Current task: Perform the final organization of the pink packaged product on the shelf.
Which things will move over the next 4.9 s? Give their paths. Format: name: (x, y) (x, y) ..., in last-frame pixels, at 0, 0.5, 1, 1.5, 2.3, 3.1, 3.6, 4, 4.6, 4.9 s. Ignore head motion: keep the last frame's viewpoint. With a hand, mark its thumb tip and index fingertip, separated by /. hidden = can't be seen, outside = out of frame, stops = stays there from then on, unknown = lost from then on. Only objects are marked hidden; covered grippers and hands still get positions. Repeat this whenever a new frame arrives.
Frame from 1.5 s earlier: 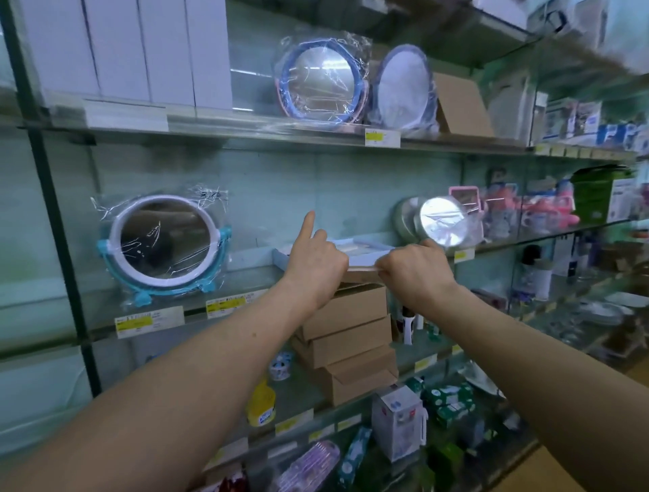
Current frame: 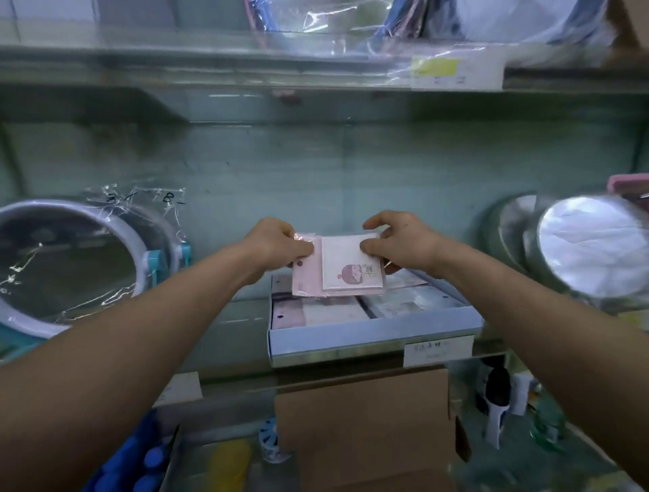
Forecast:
pink and white packaged product with cartoon print: (338, 266) (325, 300) (347, 306) stops
left hand: (307, 249)/(297, 250) (318, 270)/(309, 255) (349, 301)/(341, 307) (329, 267)/(315, 261) (334, 274)/(326, 279) (332, 268)/(329, 277) (332, 268)/(328, 276) (359, 268)/(348, 276) (343, 289)/(343, 297) (346, 289)/(345, 292)
right hand: (362, 244)/(359, 229) (351, 286)/(345, 271) (382, 272)/(370, 271) (389, 283)/(381, 279) (349, 271)/(343, 266) (370, 291)/(368, 281) (373, 286)/(373, 279) (386, 286)/(376, 274) (402, 293)/(363, 312) (398, 294)/(361, 312)

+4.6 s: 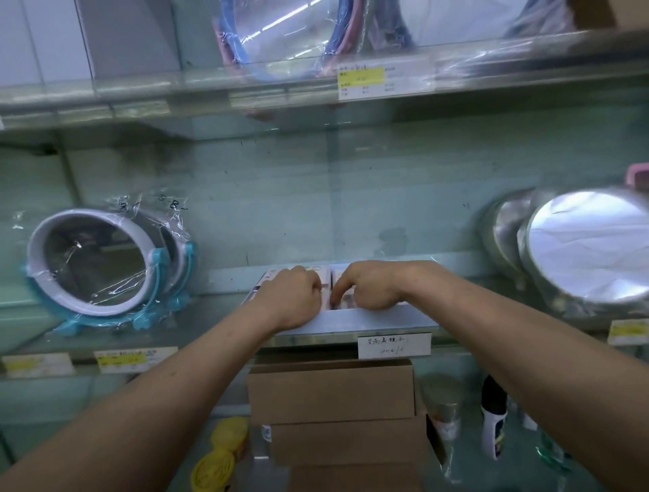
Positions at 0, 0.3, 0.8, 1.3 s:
left hand: (313, 284)/(318, 292) (314, 284)/(320, 288) (317, 289)/(307, 298) (330, 279)/(314, 267)
right hand: (361, 289)/(326, 306) (359, 290)/(325, 305) (371, 297)/(360, 301) (351, 277)/(361, 290)

